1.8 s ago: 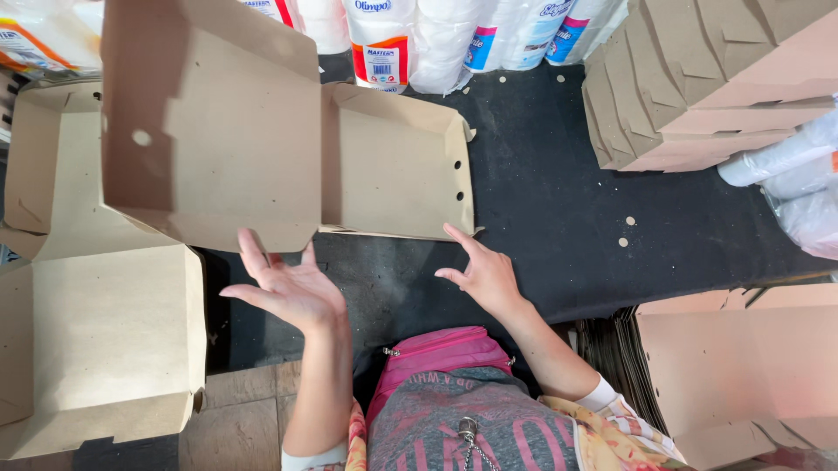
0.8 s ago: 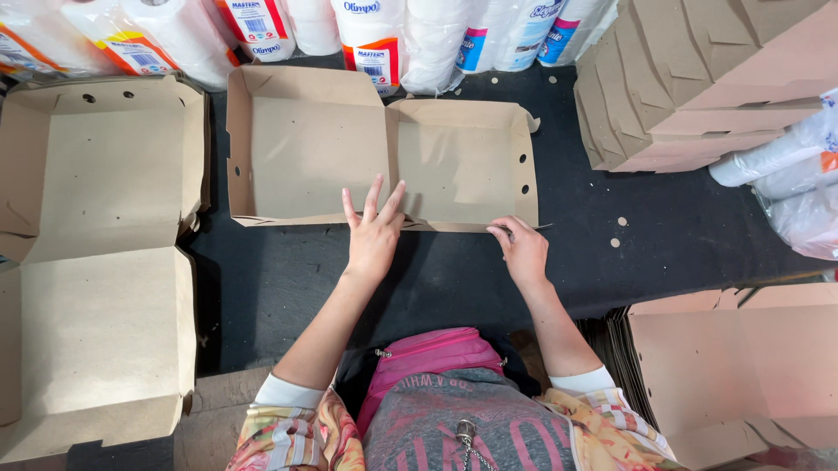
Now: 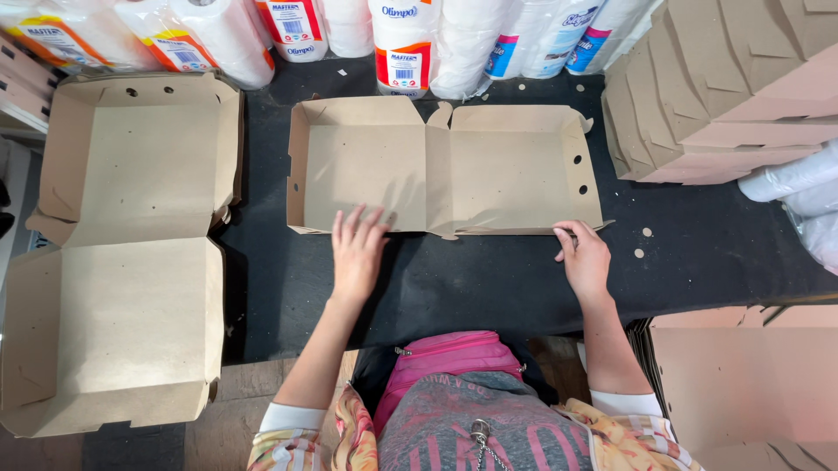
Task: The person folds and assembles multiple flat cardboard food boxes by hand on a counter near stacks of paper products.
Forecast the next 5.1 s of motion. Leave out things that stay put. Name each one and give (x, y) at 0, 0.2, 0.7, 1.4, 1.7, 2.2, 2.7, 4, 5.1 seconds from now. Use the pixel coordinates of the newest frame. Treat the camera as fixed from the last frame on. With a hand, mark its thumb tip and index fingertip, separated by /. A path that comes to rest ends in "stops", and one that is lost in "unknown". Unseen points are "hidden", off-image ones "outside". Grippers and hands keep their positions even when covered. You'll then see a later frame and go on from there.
brown cardboard clamshell box: (437, 171) (435, 173) (431, 174) (433, 178) (437, 175) (407, 205) (200, 291) (127, 248) (127, 248)
left hand: (388, 238)/(385, 226) (321, 231)/(316, 226) (299, 223)/(297, 226) (267, 217)/(272, 215) (284, 207)/(286, 190) (260, 303)/(245, 266) outside (160, 406)/(118, 430) (418, 217)/(407, 188)
right hand: (554, 228)/(551, 227) (523, 225)/(521, 211) (382, 230)/(370, 220) (379, 265)/(370, 254) (474, 247)/(479, 221) (553, 235)/(556, 218) (395, 194)/(382, 171) (385, 259)/(374, 253) (561, 291)/(554, 275)

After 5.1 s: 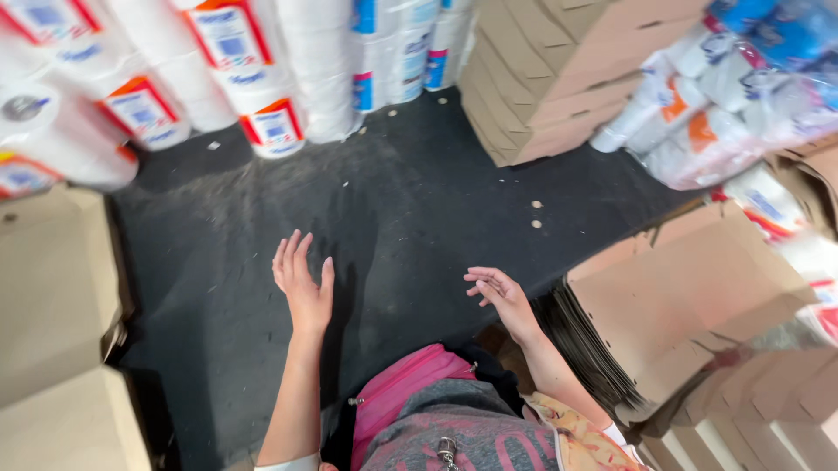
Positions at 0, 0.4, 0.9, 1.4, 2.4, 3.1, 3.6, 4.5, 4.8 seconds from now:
brown cardboard clamshell box: hidden hidden hidden hidden (338, 219) (325, 215) (320, 212) (314, 202) (313, 197)
left hand: (327, 263)/(307, 239) (410, 230)/(401, 209) (404, 232)/(398, 213) (410, 233)/(400, 208) (301, 259)/(242, 226) (341, 241)/(333, 207) (348, 239)/(334, 199) (355, 257)/(338, 220) (307, 252)/(272, 224)
right hand: (480, 283)/(471, 271) (563, 243)/(563, 222) (624, 12)/outside unknown

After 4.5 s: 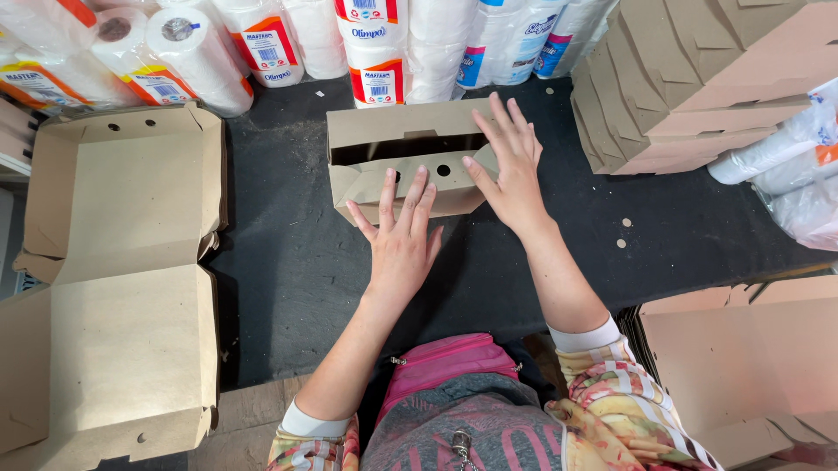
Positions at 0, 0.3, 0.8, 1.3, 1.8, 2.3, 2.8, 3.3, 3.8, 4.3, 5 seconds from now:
brown cardboard clamshell box: (412, 162) (413, 157) (414, 153) (408, 154) (408, 156) (409, 158) (409, 160) (411, 182) (413, 200) (450, 195) (433, 176)
left hand: (436, 226)/(431, 185) (394, 209)/(371, 174) (373, 222)/(337, 176) (374, 225)/(337, 183) (378, 229)/(341, 187) (359, 216)/(346, 199) (344, 194)/(341, 208) (360, 262)/(350, 232) (351, 324)/(354, 320) (361, 276)/(360, 266) (390, 255)/(394, 256)
right hand: (461, 161)/(470, 119) (465, 177)/(466, 149) (485, 169)/(491, 150) (478, 170)/(486, 176) (507, 154)/(498, 174) (532, 157)/(511, 173) (534, 161)/(518, 179) (535, 162)/(512, 165) (480, 167)/(488, 159) (530, 205)/(534, 197) (474, 240)/(472, 228)

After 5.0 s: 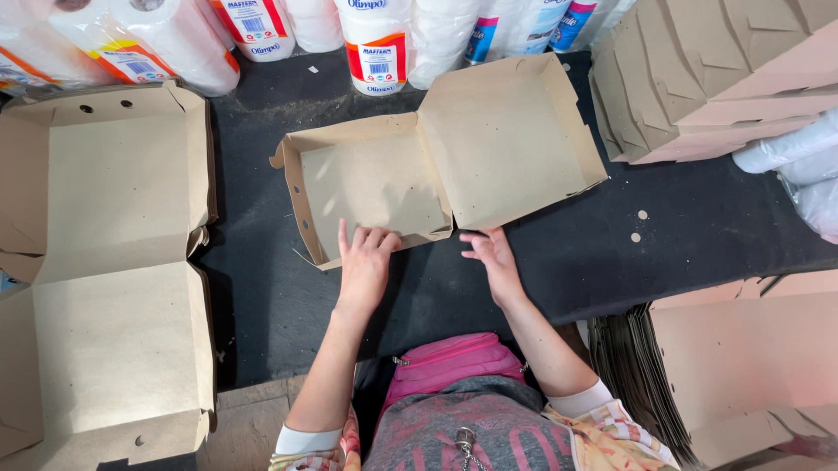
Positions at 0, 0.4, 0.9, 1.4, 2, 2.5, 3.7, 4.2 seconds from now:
brown cardboard clamshell box: (437, 167) (435, 168) (435, 169) (435, 167) (439, 167) (396, 172) (383, 176) (382, 175)
left hand: (391, 253)/(395, 254) (402, 254)/(404, 247) (408, 260)/(423, 232) (406, 262)/(422, 232) (399, 255)/(412, 230) (332, 248)/(339, 238) (432, 245)/(436, 234) (452, 254)/(459, 239)
right hand: (480, 238)/(478, 223) (441, 247)/(438, 237) (436, 237)/(431, 234) (435, 237)/(426, 236) (477, 243)/(479, 221) (485, 226)/(487, 222) (514, 217)/(512, 213) (511, 217)/(510, 217)

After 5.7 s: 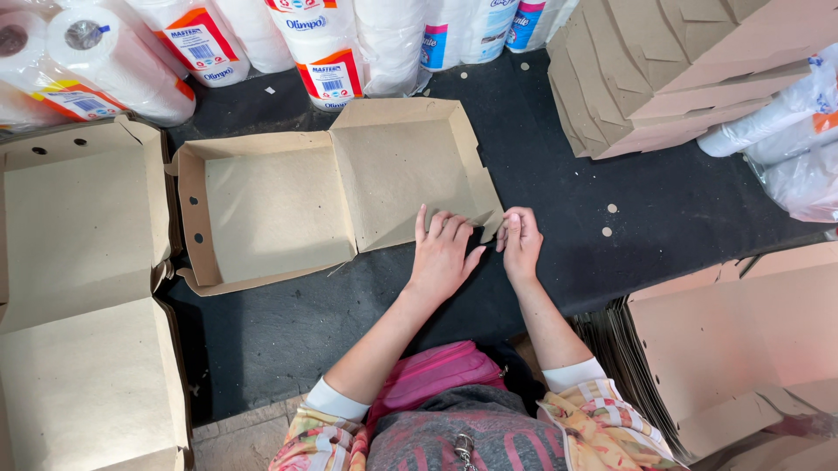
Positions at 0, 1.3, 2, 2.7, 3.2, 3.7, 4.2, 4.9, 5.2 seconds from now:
brown cardboard clamshell box: (343, 191) (383, 137) (303, 200) (343, 200) (345, 197) (383, 198) stops
left hand: (480, 245)/(467, 226) (304, 51)/(307, 23) (177, 330)/(199, 264) (367, 258)/(369, 255) (380, 255)/(383, 253) (310, 283)/(299, 281) (253, 281)/(252, 285) (261, 286)/(260, 287) (233, 292)/(239, 293)
right hand: (519, 213)/(506, 215) (550, 216)/(539, 205) (388, 313)/(380, 275) (442, 243)/(445, 233) (448, 243)/(451, 234) (485, 246)/(487, 236) (363, 277)/(354, 277) (356, 265)/(337, 272) (356, 271)/(339, 278)

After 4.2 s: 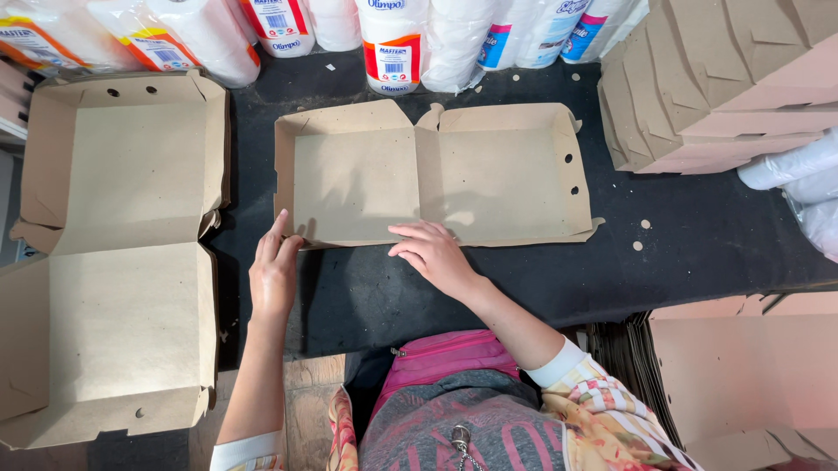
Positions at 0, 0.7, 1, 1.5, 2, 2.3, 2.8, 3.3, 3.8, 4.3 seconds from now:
brown cardboard clamshell box: (427, 179) (426, 181) (428, 180) (430, 185) (421, 195) (335, 239) (135, 330) (102, 310) (98, 263) (95, 271)
left hand: (298, 240)/(296, 244) (303, 247)/(302, 248) (277, 249)/(282, 251) (269, 234)/(282, 228) (244, 256)/(251, 238) (147, 382)/(145, 360) outside outside (163, 426)/(147, 426) (192, 411)/(162, 422)
right hand: (402, 252)/(394, 251) (396, 241)/(377, 244) (397, 246)/(379, 250) (428, 293)/(413, 275) (532, 250)/(526, 240) (502, 249)/(493, 250) (310, 219)/(302, 227) (246, 295)/(228, 266) (264, 332)/(253, 330) (264, 372)/(244, 364)

